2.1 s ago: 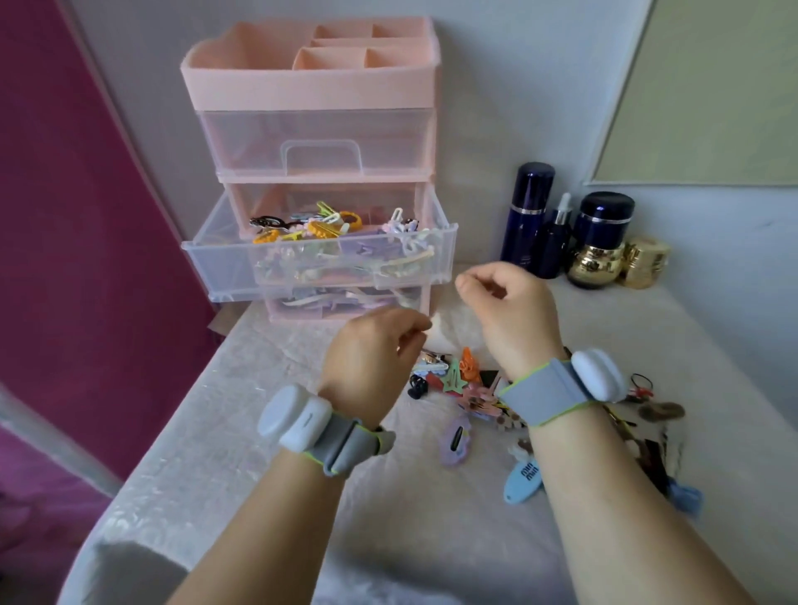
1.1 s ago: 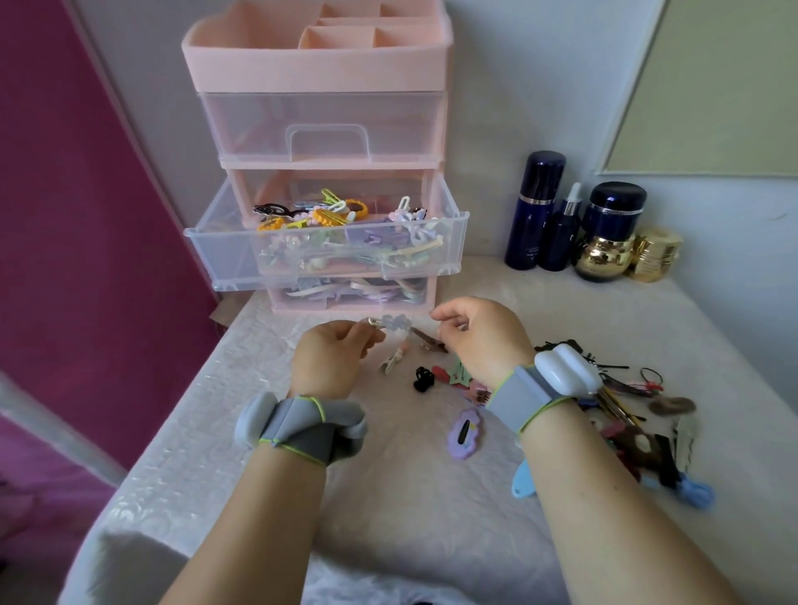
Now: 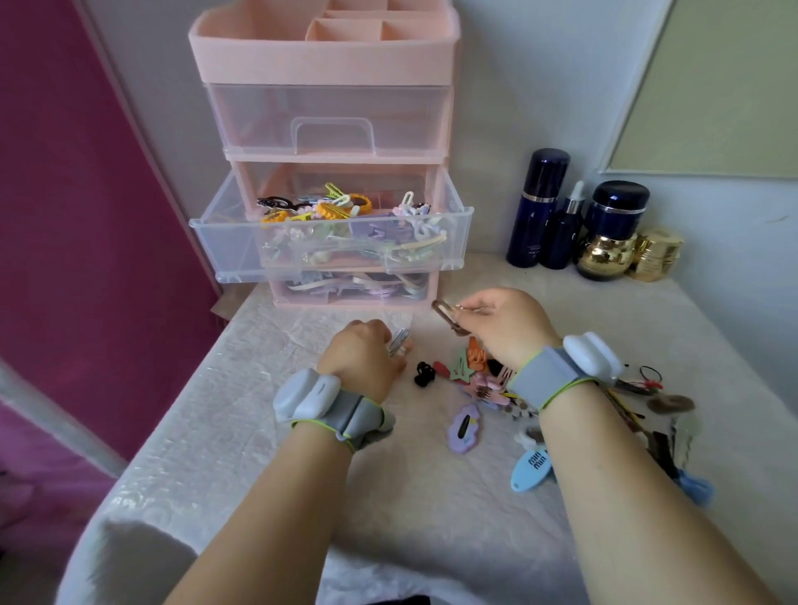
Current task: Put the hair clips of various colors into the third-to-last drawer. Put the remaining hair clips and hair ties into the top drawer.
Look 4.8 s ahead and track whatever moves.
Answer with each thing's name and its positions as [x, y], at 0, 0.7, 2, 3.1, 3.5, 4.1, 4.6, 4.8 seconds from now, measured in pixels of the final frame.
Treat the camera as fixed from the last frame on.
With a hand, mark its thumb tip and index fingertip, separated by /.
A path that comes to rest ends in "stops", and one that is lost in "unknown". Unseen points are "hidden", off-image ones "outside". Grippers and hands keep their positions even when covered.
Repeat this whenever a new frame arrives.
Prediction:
clear drawer of pastel hair clips: [333, 232] [333, 232] [336, 228] [333, 188] [336, 182] [375, 196] stops
clear plastic top drawer: [330, 120] [330, 120] [330, 120] [330, 120] [330, 120] [331, 123] [328, 134] [322, 144]
silver flower hair clip: [398, 339] [467, 294] hidden hidden hidden hidden hidden hidden
pale pink hair clip: [404, 348] [478, 304] hidden hidden hidden hidden hidden hidden
brown hair clip: [448, 316] [507, 263] hidden hidden hidden hidden hidden hidden
left hand: [404, 347]/[384, 335] [467, 302]/[461, 286] [366, 250]/[367, 250] [354, 251]/[346, 184] [363, 249]/[357, 176] [346, 118]/[344, 119] [348, 103]/[339, 122] [341, 114]/[333, 135]
right hand: [449, 305]/[451, 310] [519, 260]/[516, 249] [420, 233]/[462, 189] [421, 203]/[439, 171] [412, 211]/[420, 181] [414, 231]/[414, 204] [431, 229]/[432, 203] [435, 230]/[437, 204]

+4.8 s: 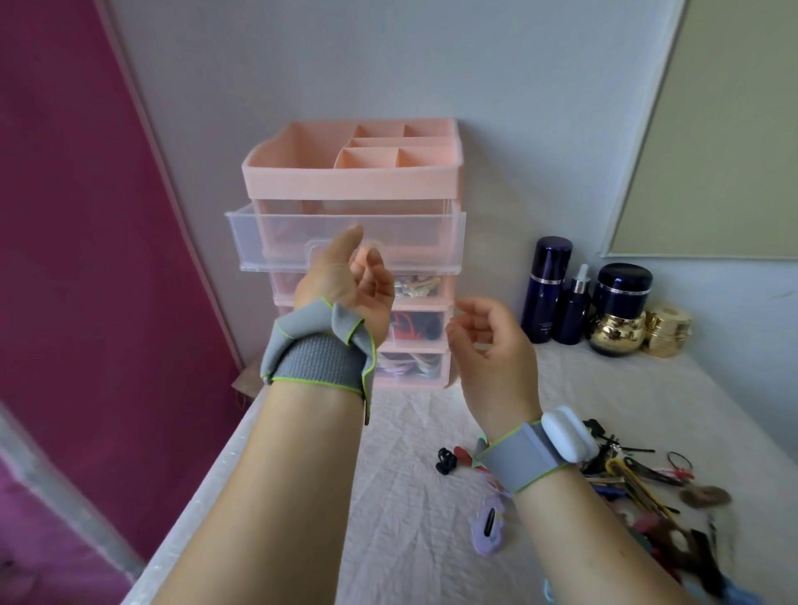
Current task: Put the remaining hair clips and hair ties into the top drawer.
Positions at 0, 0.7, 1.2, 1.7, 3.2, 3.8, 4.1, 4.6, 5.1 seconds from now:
clear plastic top drawer: [347, 240] [338, 265] [313, 238] stops
black bar hair clip: hidden hidden hidden [708, 560] [633, 530] [611, 479] [596, 460] [545, 441] hidden
red patterned hair clip: hidden hidden hidden hidden [677, 533] [655, 464] [634, 450] [557, 435] [485, 439]
long yellow hair clip: hidden hidden hidden hidden [611, 465] [611, 465] [611, 465] [611, 465] [586, 449]
left hand: [369, 227]/[362, 244] [363, 272]/[360, 285] [478, 404]/[479, 402] [702, 597]/[667, 486] [668, 543]/[641, 501] [592, 473]/[610, 458] [604, 467]/[612, 439] [552, 422]/[555, 415] [496, 417]/[500, 399]
right hand: [453, 321]/[454, 299] [483, 328]/[489, 306] [600, 415]/[599, 414] [696, 466]/[688, 450] [635, 480]/[652, 486] [665, 461]/[666, 452] [643, 470]/[650, 452] [667, 463]/[668, 446] [576, 449]/[576, 440]

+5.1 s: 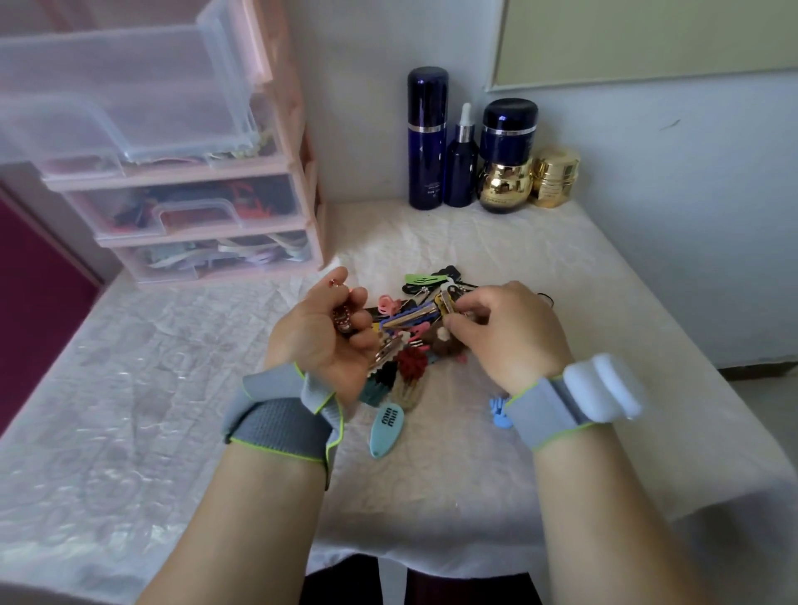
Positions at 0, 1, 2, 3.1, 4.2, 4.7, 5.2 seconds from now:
red patterned hair clip: [342, 314] [361, 327] [314, 341] [295, 345] [236, 363] [241, 369] [256, 366]
long yellow hair clip: [445, 306] [393, 269] [313, 314] [252, 309] [174, 336] [179, 342] [192, 337]
long blue hair clip: [407, 317] hidden [397, 276] [297, 310] [227, 338] [231, 340] [250, 338]
white pearl hair clip: [389, 351] [389, 351] [389, 351] [375, 315] [234, 325] [240, 330] [256, 326]
small orange claw clip: [349, 312] [349, 312] [349, 312] [349, 312] [336, 306] [343, 310] [290, 292]
left hand: [354, 289]/[354, 268] [379, 288]/[392, 281] [339, 295]/[325, 289] [303, 296]/[295, 282] [245, 314]/[244, 310] [250, 317]/[252, 310] [262, 314]/[275, 300]
right hand: [444, 309]/[449, 300] [399, 282]/[397, 265] [412, 272]/[402, 277] [392, 302]/[388, 293] [349, 314]/[329, 310] [338, 308]/[328, 300] [291, 298]/[276, 273]

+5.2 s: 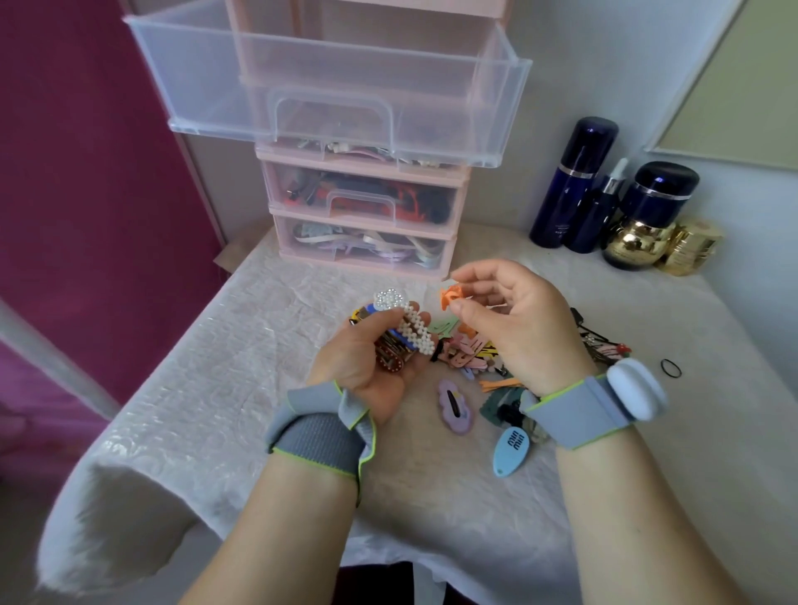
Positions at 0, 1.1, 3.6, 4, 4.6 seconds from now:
red patterned hair clip: [390, 355] [361, 348] hidden hidden hidden
long yellow hair clip: [358, 316] [328, 315] hidden [436, 102] [436, 102]
long blue hair clip: [389, 328] hidden hidden hidden [397, 94]
white pearl hair clip: [405, 319] [370, 332] hidden hidden hidden
small orange claw clip: [451, 298] [380, 311] hidden hidden hidden
green star hair clip: [444, 327] [459, 311] hidden hidden hidden
small black claw clip: [438, 349] [468, 319] hidden [444, 129] [444, 129]
left hand: [410, 310]/[420, 300] [382, 295]/[379, 300] outside outside [474, 256]/[492, 249]
right hand: [448, 303]/[447, 278] [437, 312]/[445, 300] outside outside [530, 205]/[515, 199]

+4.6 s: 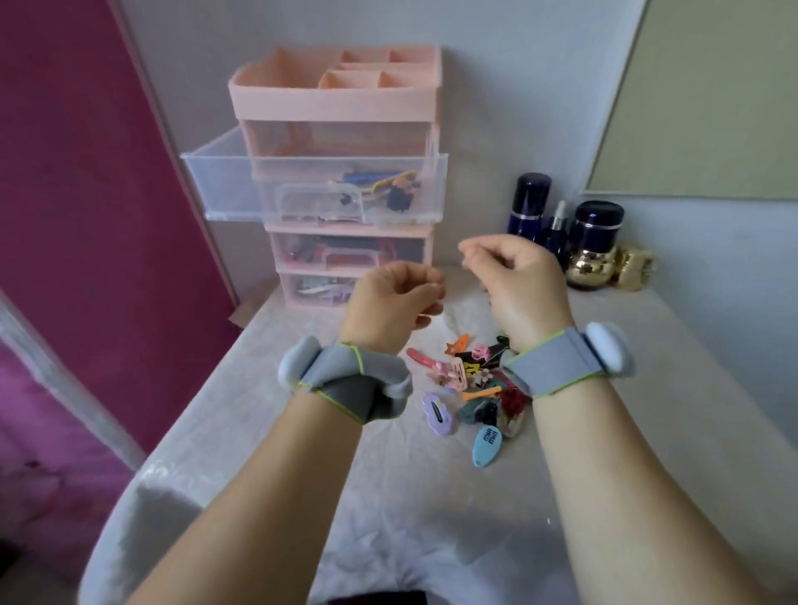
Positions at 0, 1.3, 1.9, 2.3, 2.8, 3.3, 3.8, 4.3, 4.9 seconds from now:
pink snap hair clips: [441, 372] [418, 336] [410, 330] [404, 333] [401, 345] [368, 347] [375, 352] [395, 341] [401, 324]
peach snap hair clip: [458, 373] [457, 339] [439, 337] [438, 334] [423, 332] [373, 354] [381, 357] [394, 348] hidden
coral red snap hair clip: [420, 357] [420, 357] hidden hidden hidden [421, 358] [440, 319] [422, 327] [399, 336]
left hand: [435, 287]/[444, 279] [425, 337]/[420, 334] [419, 343]/[420, 333] [417, 348]/[417, 332] [403, 347]/[415, 339] [369, 311]/[376, 328] [383, 328]/[378, 324] [400, 313]/[404, 322] [408, 300]/[411, 294]
right hand: [470, 245]/[457, 242] [457, 336]/[458, 336] [441, 330]/[437, 328] [440, 328]/[437, 328] [425, 326]/[422, 327] [425, 352]/[439, 355] [443, 321]/[447, 326] [441, 304]/[433, 308] [443, 321]/[445, 312]

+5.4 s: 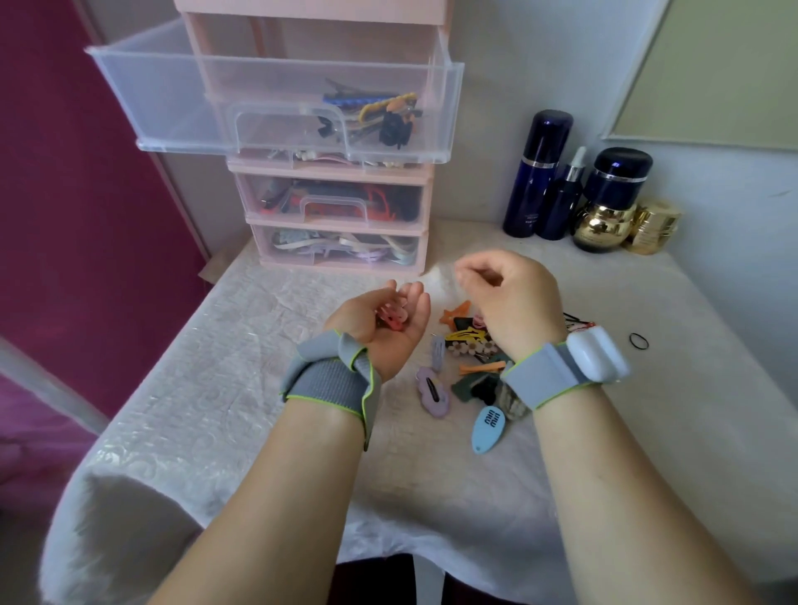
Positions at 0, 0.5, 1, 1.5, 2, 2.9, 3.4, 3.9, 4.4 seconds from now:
pink snap hair clips: [394, 311] [392, 321] [425, 321] hidden hidden hidden hidden hidden hidden
coral red snap hair clip: [390, 321] [389, 331] [419, 330] hidden hidden hidden hidden hidden hidden
orange star hair clip: [454, 314] [448, 322] [460, 285] [425, 319] [405, 324] [389, 329] [391, 320] [439, 332] [428, 332]
small pink claw clip: hidden hidden hidden [467, 295] [442, 309] [404, 331] [393, 346] [425, 369] [425, 359]
yellow snap hair clip: [465, 336] [465, 336] [465, 336] [465, 336] [465, 336] [460, 351] [494, 293] [468, 295] [441, 306]
black snap hair clip: hidden hidden hidden hidden hidden hidden [483, 306] [450, 297] [429, 309]
left hand: [402, 287]/[410, 281] [395, 305]/[399, 291] [434, 292]/[447, 298] [435, 297]/[440, 297] [422, 295]/[418, 295] [404, 297]/[406, 289] [406, 290]/[411, 306] [457, 300]/[449, 310] [432, 283]/[448, 310]
right hand: [459, 264]/[449, 263] [454, 307]/[444, 299] [471, 280]/[472, 269] [460, 304]/[461, 267] [474, 300]/[461, 283] [454, 349]/[452, 332] [483, 299]/[480, 286] [464, 291]/[463, 283] [446, 296]/[444, 294]

